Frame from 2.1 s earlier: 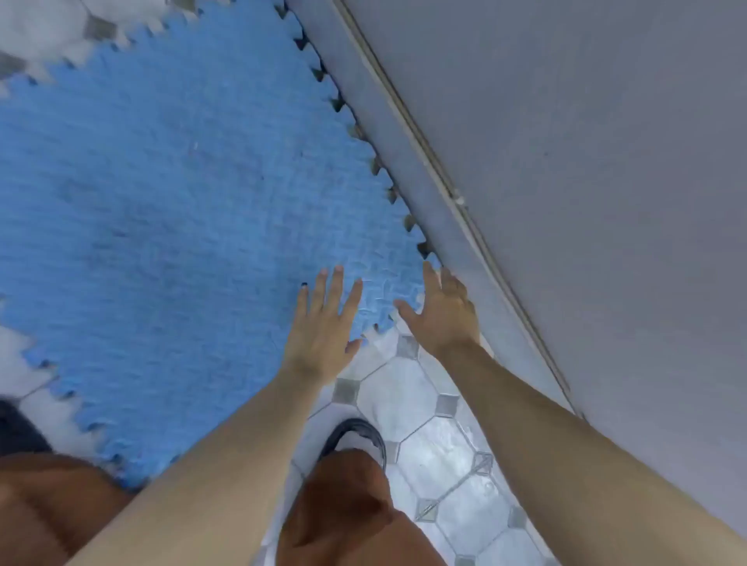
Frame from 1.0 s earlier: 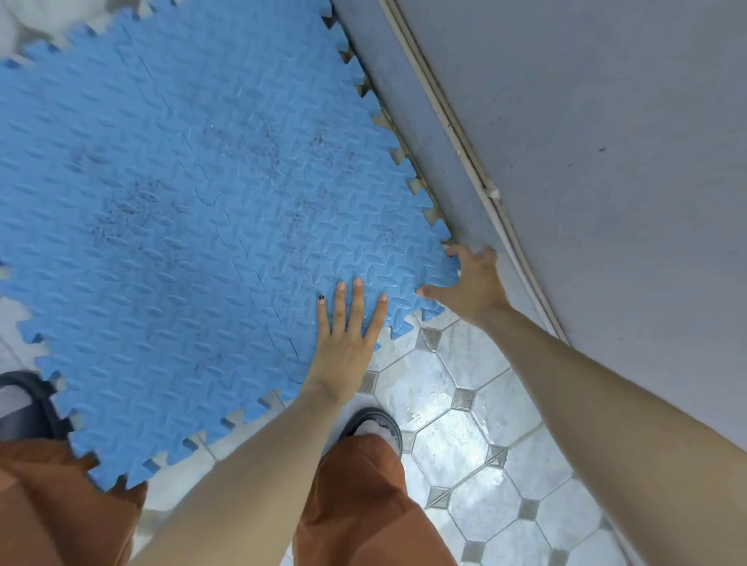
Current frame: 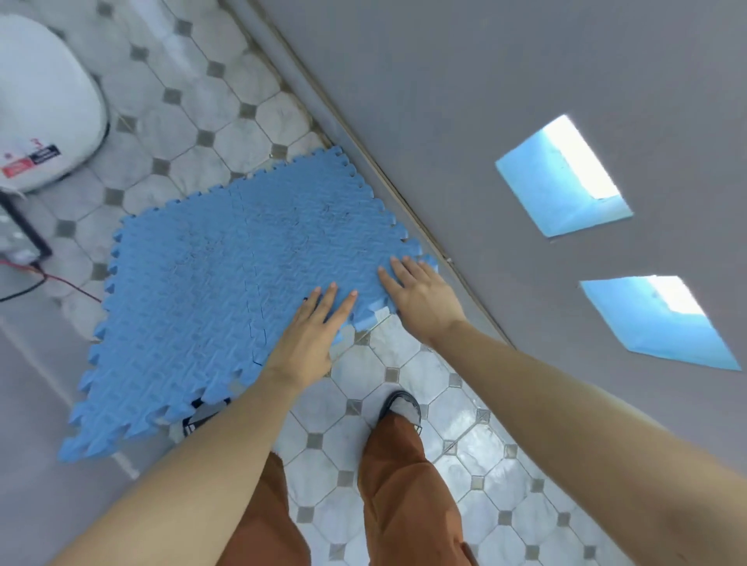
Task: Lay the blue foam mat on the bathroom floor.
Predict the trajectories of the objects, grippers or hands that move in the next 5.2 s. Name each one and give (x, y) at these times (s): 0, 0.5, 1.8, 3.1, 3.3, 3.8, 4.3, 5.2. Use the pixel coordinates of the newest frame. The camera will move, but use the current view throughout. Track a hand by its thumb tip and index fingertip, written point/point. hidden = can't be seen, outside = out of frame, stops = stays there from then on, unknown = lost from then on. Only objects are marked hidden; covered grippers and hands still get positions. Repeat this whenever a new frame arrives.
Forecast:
blue foam mat: (245, 274) (225, 321) outside outside outside outside outside outside
left hand: (319, 345)/(348, 290) (247, 411)/(335, 363) outside outside outside outside outside outside
right hand: (404, 302)/(387, 266) (418, 449)/(407, 384) outside outside outside outside outside outside

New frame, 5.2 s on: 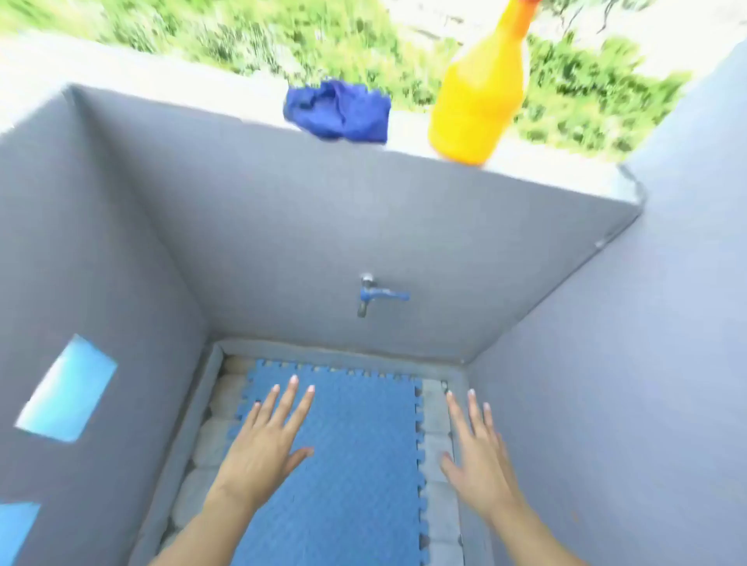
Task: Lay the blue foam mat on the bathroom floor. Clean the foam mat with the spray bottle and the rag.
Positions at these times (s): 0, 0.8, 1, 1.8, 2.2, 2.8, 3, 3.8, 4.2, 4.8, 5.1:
dark blue rag: (338, 112) (299, 159) (300, 161) (220, 413) (215, 497) (216, 500) (216, 501) (217, 500) (210, 501) (210, 504) (236, 501)
orange spray bottle: (484, 88) (465, 107) (453, 111) (343, 450) (321, 520) (311, 523) (314, 527) (360, 530) outside outside outside
left hand: (314, 446)/(304, 373) (366, 191)/(345, 116) (350, 202)/(337, 130) (189, 457)/(208, 427) (224, 529)/(234, 492) (243, 528)/(233, 492) (241, 526)/(232, 491) (240, 523)/(237, 488) (229, 517)/(232, 489) (229, 509)/(229, 489) (267, 496)/(258, 474)
right hand: (443, 443)/(458, 385) (490, 34)/(524, 5) (474, 40)/(510, 13) (324, 402)/(336, 380) (299, 471)/(300, 484) (276, 477)/(282, 481) (276, 482)/(285, 491) (352, 474)/(352, 487) (290, 539)/(300, 554) outside outside

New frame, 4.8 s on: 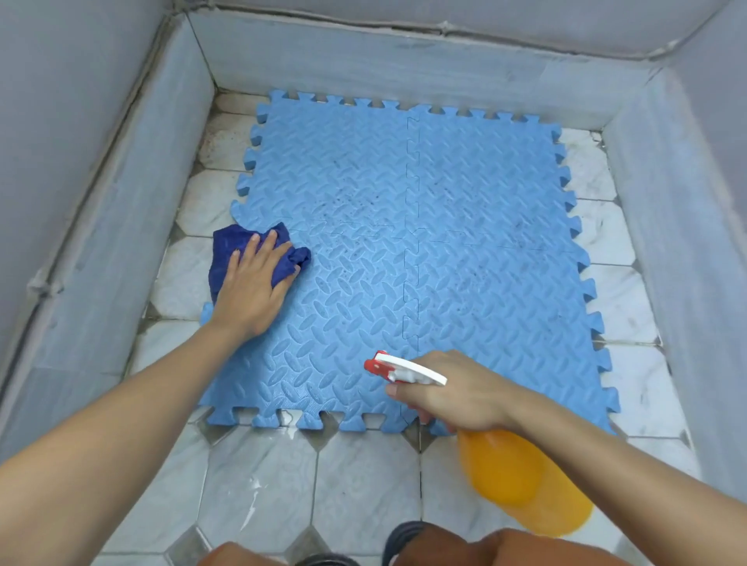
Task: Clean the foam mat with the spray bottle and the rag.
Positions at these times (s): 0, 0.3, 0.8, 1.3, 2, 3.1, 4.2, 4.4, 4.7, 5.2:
dark blue rag: (254, 259) (312, 246) (340, 251) (472, 277) (455, 285) (455, 285) (459, 276) (510, 192) (533, 175) (568, 159)
orange spray bottle: (508, 467) (591, 518) (624, 529) (574, 490) (595, 533) (701, 463) stops
left hand: (290, 268)/(286, 242) (358, 247)/(335, 218) (370, 252)/(345, 227) (494, 313)/(473, 255) (524, 332)/(511, 278) (584, 317)/(584, 247) (466, 333)/(476, 299) (520, 226)/(519, 190) (538, 212)/(532, 183) (576, 191)/(571, 159)
right hand: (386, 383)/(426, 397) (508, 387)/(530, 418) (618, 382)/(629, 424) (596, 353)/(588, 386) (647, 402)/(629, 439) outside (567, 284)/(580, 272) (584, 294)/(583, 270) (578, 297)/(577, 273) (581, 298)/(578, 275)

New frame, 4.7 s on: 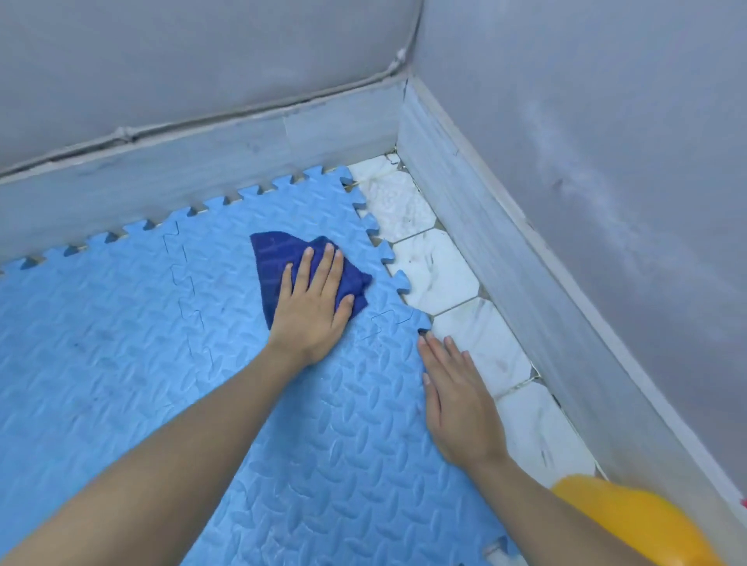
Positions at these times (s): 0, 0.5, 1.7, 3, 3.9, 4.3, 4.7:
dark blue rag: (307, 278) (347, 231) (217, 284) (26, 352) (93, 279) (126, 565) (32, 466)
left hand: (348, 296)/(334, 258) (385, 243)/(368, 206) (271, 291)/(255, 253) (71, 362)/(55, 325) (132, 275)/(116, 246) outside/(176, 546) (93, 434)/(71, 395)
right hand: (429, 378)/(421, 342) (432, 379)/(423, 344) (337, 250)/(332, 231) (332, 250)/(329, 233) (335, 246)/(329, 230) (337, 249)/(337, 234) (234, 465)/(245, 409)

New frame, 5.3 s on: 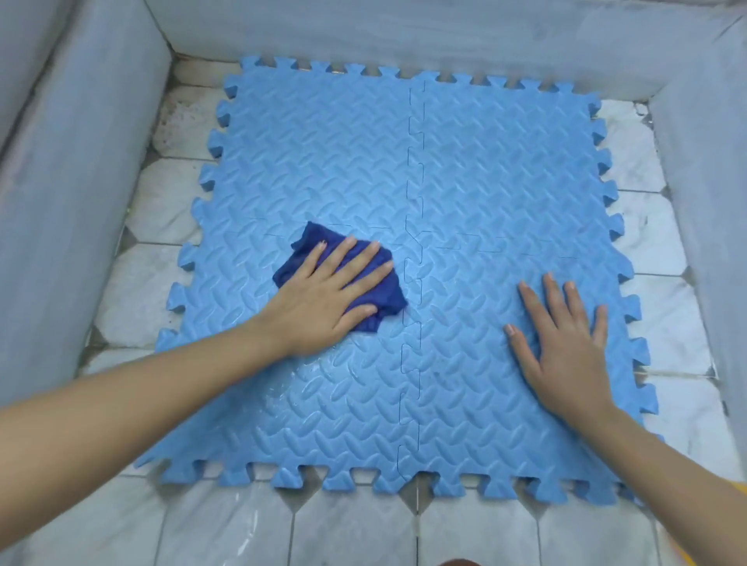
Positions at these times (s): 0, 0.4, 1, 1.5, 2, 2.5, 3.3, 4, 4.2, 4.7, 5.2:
dark blue rag: (342, 277) (433, 341) (570, 198) (429, 241) (581, 345) (519, 218) (344, 251) (336, 243) (333, 241) (325, 234) (325, 234)
left hand: (369, 303)/(380, 260) (424, 411)/(459, 372) (571, 230)/(577, 204) (424, 272)/(422, 240) (566, 394)/(590, 363) (506, 259)/(515, 229) (352, 276)/(357, 237) outside unknown
right hand: (513, 327)/(525, 287) (595, 323)/(590, 290) (627, 326)/(631, 296) (637, 340)/(645, 308) (643, 399)/(659, 358) (640, 386)/(653, 354) (475, 290)/(489, 248) unknown

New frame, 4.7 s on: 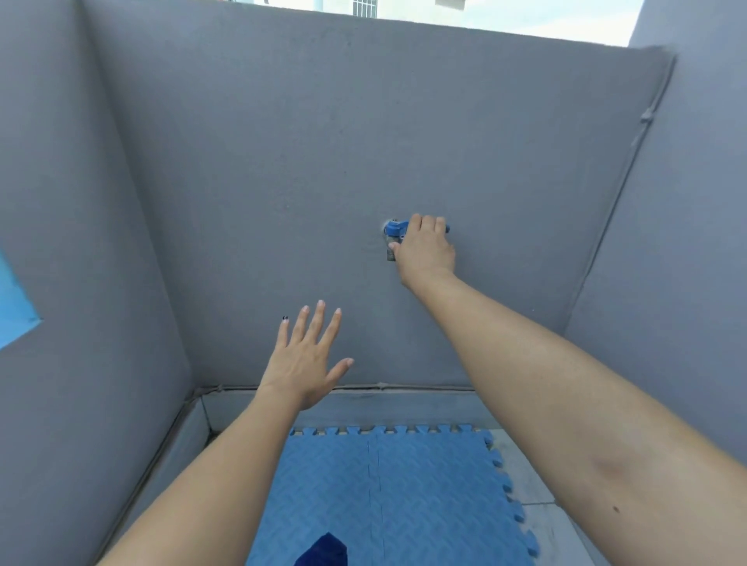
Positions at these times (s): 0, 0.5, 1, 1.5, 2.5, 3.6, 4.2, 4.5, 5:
dark blue rag: (323, 553) (323, 553) (323, 553) (323, 553) (372, 475) (330, 471) (428, 451) (401, 524) (438, 468)
left hand: (350, 355)/(337, 305) (340, 370)/(330, 322) (346, 383)/(333, 337) (337, 407)/(323, 360) (399, 479)/(389, 454) (343, 470)/(335, 452) (452, 463)/(444, 440) outside/(428, 538) (458, 496)/(457, 469)
right hand: (395, 242)/(421, 220) (396, 243)/(427, 219) (394, 242)/(424, 213) (372, 251)/(426, 204) (460, 538)/(465, 505) (459, 541)/(466, 510) (475, 542)/(493, 514) (474, 544)/(491, 515) (475, 536)/(491, 510)

